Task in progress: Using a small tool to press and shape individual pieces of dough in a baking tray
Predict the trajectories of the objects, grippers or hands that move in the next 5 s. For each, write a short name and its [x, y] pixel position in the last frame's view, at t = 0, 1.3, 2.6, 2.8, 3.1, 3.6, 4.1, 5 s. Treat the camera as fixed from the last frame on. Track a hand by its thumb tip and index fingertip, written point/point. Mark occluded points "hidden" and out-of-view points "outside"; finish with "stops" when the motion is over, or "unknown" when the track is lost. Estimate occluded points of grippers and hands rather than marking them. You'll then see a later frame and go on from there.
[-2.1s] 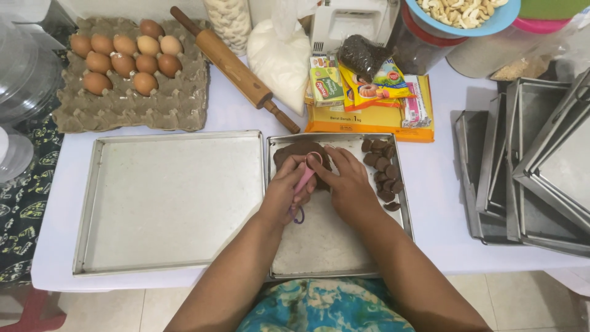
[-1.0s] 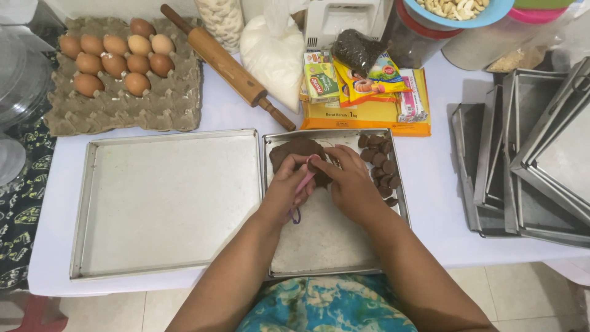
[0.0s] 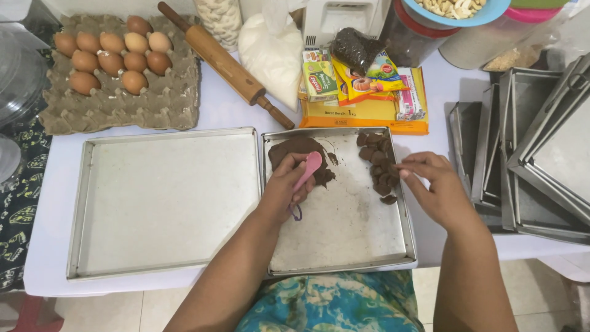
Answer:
small chocolate dough piece: [395, 170] hidden hidden [390, 203] stops
small chocolate dough piece: hidden hidden [329, 152] [309, 154] [308, 156] [310, 154] stops
right hand: [403, 172]/[396, 168] [340, 164]/[318, 152] [341, 165]/[327, 147] [329, 179]/[307, 157] [331, 174]/[311, 165] [329, 175]/[308, 155] [329, 174]/[306, 160] [323, 171]/[325, 167]

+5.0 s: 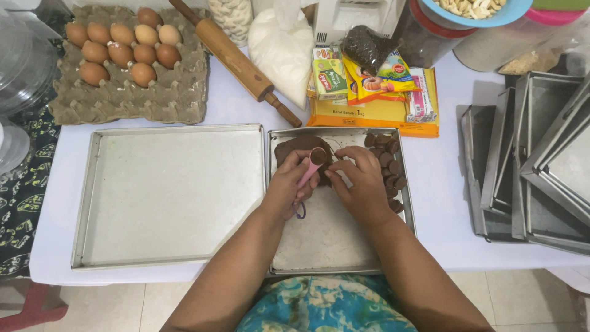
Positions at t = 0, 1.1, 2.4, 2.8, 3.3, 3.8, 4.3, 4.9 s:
left hand: [308, 160]/[317, 152] [306, 158]/[315, 152] [311, 160]/[320, 155] [308, 159]/[318, 155] [307, 158]/[315, 153] [307, 158]/[316, 151] [313, 161]/[321, 153] [320, 169]/[324, 154]
right hand: [329, 170]/[330, 167] [333, 169]/[333, 166] [346, 166]/[321, 151] [346, 167]/[321, 151] [341, 170]/[313, 163] [342, 171]/[316, 156] [343, 163]/[326, 162] [348, 161]/[321, 157]

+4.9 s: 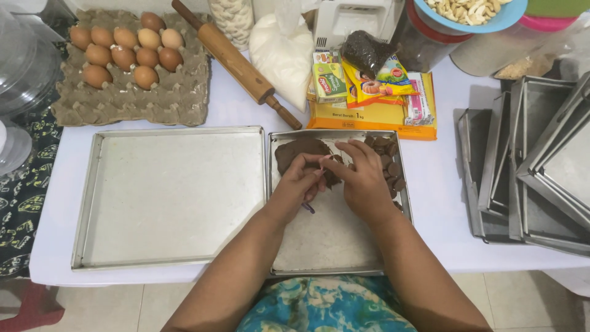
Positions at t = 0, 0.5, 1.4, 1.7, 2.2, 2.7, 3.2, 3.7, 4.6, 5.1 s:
pink measuring spoon: [318, 173] [314, 169] [311, 171] [312, 171] [312, 173] [318, 177] [312, 169] [312, 169] [308, 164] [308, 164]
small chocolate dough piece: [327, 162] [322, 157] [319, 158] [318, 158] [321, 161] [329, 167] [399, 171] [398, 197] hidden hidden
left hand: [321, 172]/[325, 157] [311, 165]/[319, 155] [310, 163]/[319, 156] [310, 164]/[318, 155] [313, 167]/[321, 158] [318, 170]/[325, 162] [309, 165]/[317, 157] [309, 165]/[315, 156] [304, 160]/[311, 151] [304, 160]/[312, 151]
right hand: [349, 164]/[322, 160] [340, 164]/[336, 154] [340, 173]/[320, 151] [341, 175]/[319, 152] [341, 172]/[319, 156] [331, 176]/[326, 165] [411, 177]/[400, 168] [407, 199]/[400, 191] [343, 170]/[327, 145] [350, 166]/[335, 166]

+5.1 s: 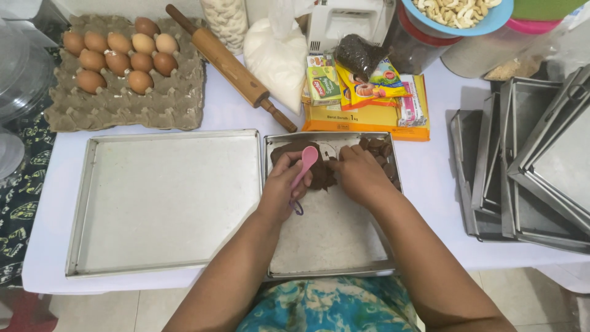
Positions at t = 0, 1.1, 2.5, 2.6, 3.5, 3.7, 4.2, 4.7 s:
small chocolate dough piece: [332, 165] [332, 167] [335, 151] [336, 163] [333, 166] [332, 167] [331, 173] [335, 170]
right hand: [346, 168]/[331, 168] [336, 167]/[336, 167] [353, 160]/[339, 152] [355, 168]/[340, 165] [343, 155]/[328, 149] [345, 171]/[338, 165] [332, 179]/[334, 173] [341, 173]/[338, 169]

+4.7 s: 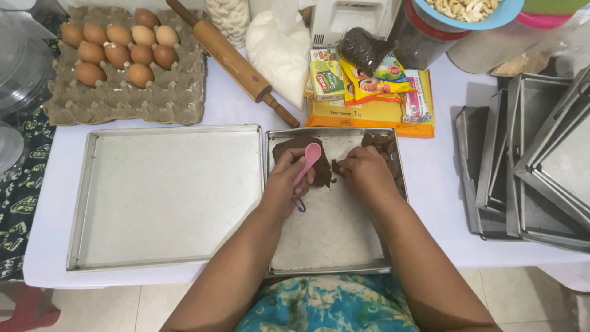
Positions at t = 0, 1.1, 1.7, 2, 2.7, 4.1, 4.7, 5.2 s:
pink measuring spoon: [307, 163] [308, 163] [316, 176] [314, 173] [316, 179] [313, 177] [311, 177] [306, 176]
small chocolate dough piece: [337, 167] [341, 161] [329, 161] [323, 160] [328, 163] [320, 163] [317, 161] [312, 162]
left hand: [304, 160]/[310, 150] [305, 160]/[312, 151] [317, 167]/[325, 161] [313, 165]/[322, 159] [320, 168]/[326, 160] [315, 162]/[325, 159] [314, 162]/[325, 157] [313, 159]/[323, 163]
right hand: [343, 170]/[341, 166] [346, 159]/[337, 152] [332, 163]/[333, 150] [325, 166]/[320, 154] [328, 168]/[331, 151] [341, 164]/[319, 161] [346, 160]/[329, 148] [338, 168]/[325, 158]

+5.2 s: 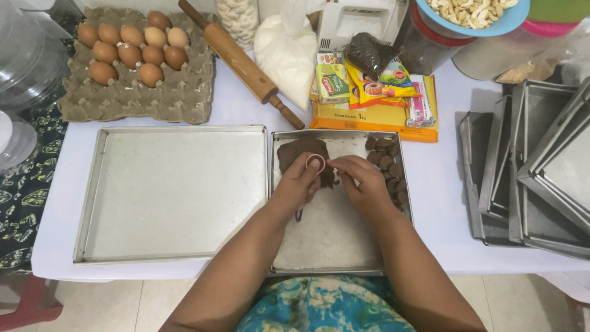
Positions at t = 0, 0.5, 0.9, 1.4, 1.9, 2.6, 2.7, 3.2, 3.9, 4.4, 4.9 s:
small chocolate dough piece: [315, 163] [314, 164] [311, 162] [311, 160] [312, 162] [313, 162] [314, 162] [317, 163] [328, 174] [358, 163] [392, 198]
left hand: [316, 161]/[326, 165] [311, 155]/[324, 166] [315, 156]/[325, 165] [305, 151]/[321, 165] [304, 151]/[322, 166] [302, 157]/[319, 175] [303, 160]/[323, 172] [307, 153]/[328, 154] [312, 160]/[330, 162] [303, 156]/[327, 158] [303, 153]/[326, 157]
right hand: [341, 170]/[328, 160] [344, 168]/[330, 161] [344, 168]/[331, 160] [345, 168]/[332, 159] [346, 167]/[333, 158] [340, 168]/[325, 152] [339, 172]/[320, 154] [335, 172]/[315, 160] [326, 184]/[321, 170] [358, 168]/[355, 162] [394, 204]/[393, 191]

